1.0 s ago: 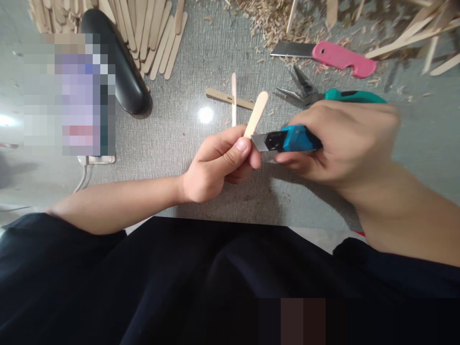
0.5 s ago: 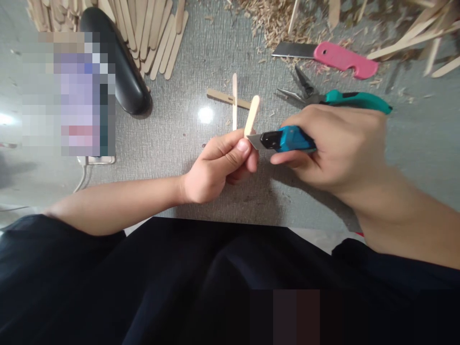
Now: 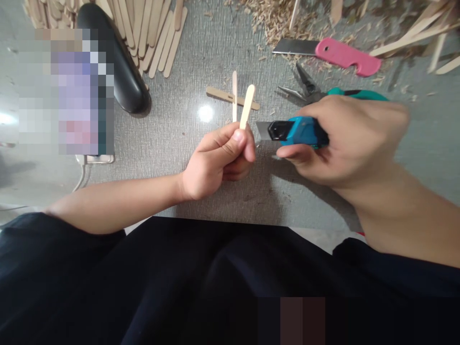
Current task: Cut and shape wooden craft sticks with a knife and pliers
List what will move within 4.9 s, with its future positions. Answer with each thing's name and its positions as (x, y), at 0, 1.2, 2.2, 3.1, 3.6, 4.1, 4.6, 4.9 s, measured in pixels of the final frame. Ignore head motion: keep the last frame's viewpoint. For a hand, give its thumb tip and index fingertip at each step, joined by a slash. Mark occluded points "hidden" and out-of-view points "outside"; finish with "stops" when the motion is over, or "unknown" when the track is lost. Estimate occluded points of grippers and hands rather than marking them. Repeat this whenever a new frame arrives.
wooden craft stick: (244, 120) (255, 140) (245, 123) (257, 131) (256, 123) (259, 120) (261, 121) (263, 131)
blue utility knife: (305, 132) (302, 149) (311, 129) (303, 140) (302, 141) (306, 138) (308, 136) (310, 142)
left hand: (264, 125)/(248, 159) (268, 160)/(243, 181) (255, 124)/(236, 162) (279, 143)/(240, 175) (271, 135)/(245, 150) (261, 130)/(252, 148) (262, 131)/(250, 149) (279, 145)/(253, 158)
right hand: (276, 161)/(290, 126) (287, 166)/(303, 155) (263, 162)/(294, 128) (289, 159)/(292, 145) (294, 161)/(291, 147) (290, 157)/(297, 145) (292, 155)/(301, 146) (294, 163)/(308, 152)

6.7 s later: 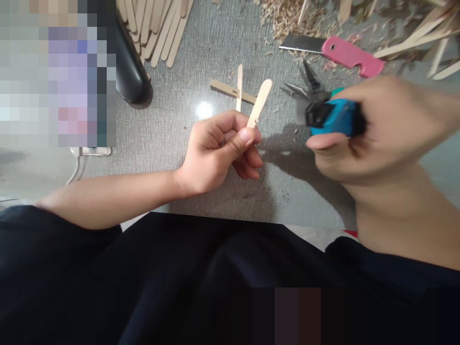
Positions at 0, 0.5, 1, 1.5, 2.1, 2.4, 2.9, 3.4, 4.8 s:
wooden craft stick: (255, 114) (259, 113) (257, 109) (257, 112) (259, 112) (256, 108) (259, 111) (266, 115) (267, 106)
blue utility knife: (306, 133) (311, 128) (315, 123) (313, 125) (315, 126) (310, 121) (316, 128) (313, 128) hidden
left hand: (276, 123)/(255, 141) (285, 120)/(253, 139) (284, 115)/(251, 136) (281, 121)/(253, 140) (285, 116)/(253, 137) (279, 111)/(253, 138) (281, 114)/(250, 144) (291, 118)/(249, 151) (261, 109)/(264, 136)

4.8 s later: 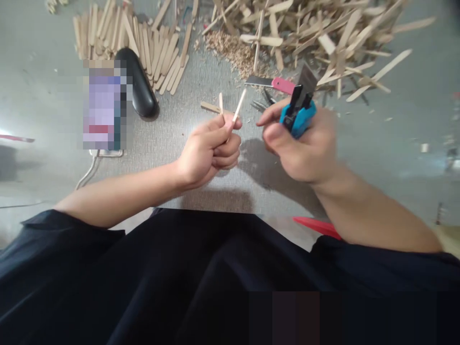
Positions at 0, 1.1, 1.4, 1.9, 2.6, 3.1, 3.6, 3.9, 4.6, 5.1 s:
wooden craft stick: (237, 111) (178, 122) (178, 122) (175, 128) (174, 131) (177, 123) (176, 122) (178, 125) (179, 127) (177, 122)
blue utility knife: hidden (225, 135) (222, 139) (211, 144) (205, 147) (213, 142) (219, 140) (215, 142) (207, 144) (216, 142)
left hand: (235, 115)/(237, 129) (183, 120)/(175, 132) (180, 118)/(174, 134) (174, 122)/(175, 138) (174, 128)/(170, 144) (180, 124)/(173, 138) (179, 121)/(175, 136) (180, 122)/(175, 137) (178, 137)/(169, 143) (179, 127)/(174, 135)

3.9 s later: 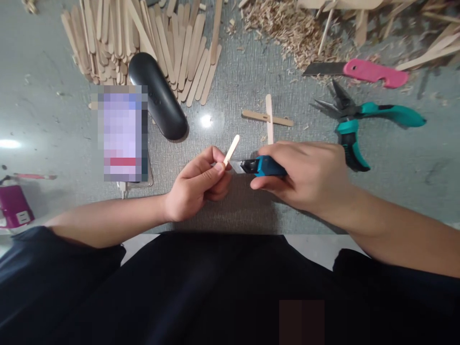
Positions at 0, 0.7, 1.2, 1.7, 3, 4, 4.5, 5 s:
wooden craft stick: (227, 158) (233, 165) (228, 156) (233, 162) (224, 156) (240, 178) (230, 173) (237, 154)
blue utility knife: (269, 167) (267, 178) (272, 169) (273, 172) (270, 166) hidden hidden (340, 133)
left hand: (234, 158)/(221, 171) (233, 179)/(221, 186) (232, 165)/(222, 171) (239, 173)/(223, 176) (236, 159)/(219, 171) (224, 174)/(229, 177) (237, 205)/(242, 185) (235, 214)/(251, 168)
right hand: (246, 185)/(259, 163) (260, 190)/(275, 196) (257, 190)/(267, 176) (256, 193)/(275, 180) (248, 189)/(258, 163) unknown

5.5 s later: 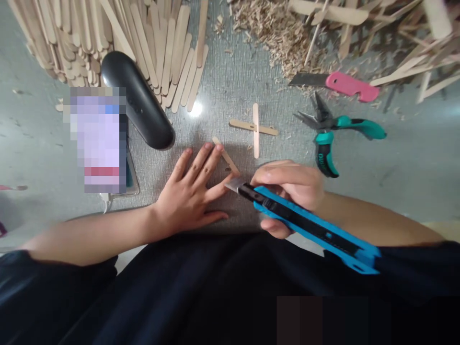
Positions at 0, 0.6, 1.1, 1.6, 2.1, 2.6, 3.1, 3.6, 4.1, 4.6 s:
blue utility knife: (302, 222) (295, 199) (289, 204) (288, 206) (290, 205) (287, 216) (289, 215) (285, 202) (286, 203) (303, 207)
left hand: (224, 214)/(237, 172) (222, 212)/(237, 172) (225, 210)/(241, 167) (226, 210)/(243, 167) (225, 211)/(245, 167) (225, 214)/(248, 170) (225, 214)/(246, 171) (224, 212)/(241, 171) (225, 210)/(245, 167) (224, 209)/(246, 165)
right hand: (258, 227)/(257, 194) (247, 176)/(241, 169) (245, 180)/(238, 181) (245, 181)/(237, 181) (245, 179)/(239, 180) (244, 182)/(235, 181) (238, 179)/(231, 181) (228, 178)/(233, 166) (241, 178)/(234, 165) (251, 178)/(239, 168)

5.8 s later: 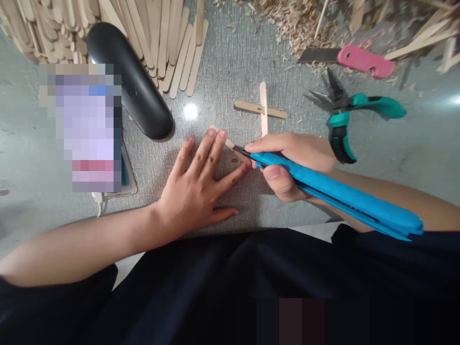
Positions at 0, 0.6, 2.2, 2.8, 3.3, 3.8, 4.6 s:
blue utility knife: (325, 190) (326, 185) (312, 203) (319, 194) (339, 191) (329, 186) (310, 203)
left hand: (232, 210)/(259, 152) (234, 211)/(258, 153) (235, 209)/(255, 154) (233, 208)/(249, 155) (232, 210)/(254, 153) (234, 210)/(256, 152) (236, 209)/(252, 154)
right hand: (256, 166)/(239, 151) (257, 163)/(238, 155) (247, 169)/(234, 161) (251, 165)/(233, 159) (269, 168)/(245, 159) (258, 163)/(240, 158) (250, 168)/(237, 164)

